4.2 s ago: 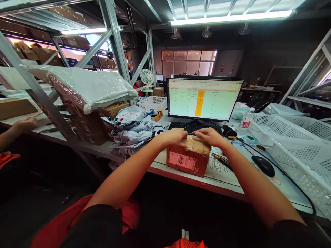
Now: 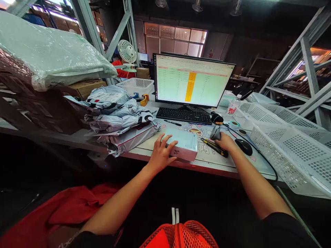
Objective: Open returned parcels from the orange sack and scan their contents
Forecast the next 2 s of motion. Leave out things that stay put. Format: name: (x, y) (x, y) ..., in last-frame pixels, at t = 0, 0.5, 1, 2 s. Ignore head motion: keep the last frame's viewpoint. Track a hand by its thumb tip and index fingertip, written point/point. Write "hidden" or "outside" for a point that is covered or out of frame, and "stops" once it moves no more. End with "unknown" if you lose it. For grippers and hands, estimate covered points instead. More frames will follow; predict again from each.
white Sbeauty product box: (180, 144) (179, 147) (180, 144) (170, 130)
gray handheld barcode scanner: (217, 135) (220, 123) (219, 130) (219, 139)
left hand: (175, 156)/(176, 142) (167, 153)/(163, 137) (166, 154)/(163, 137) (171, 145)/(165, 134)
right hand: (215, 140)/(219, 135) (217, 131)/(222, 130) unknown

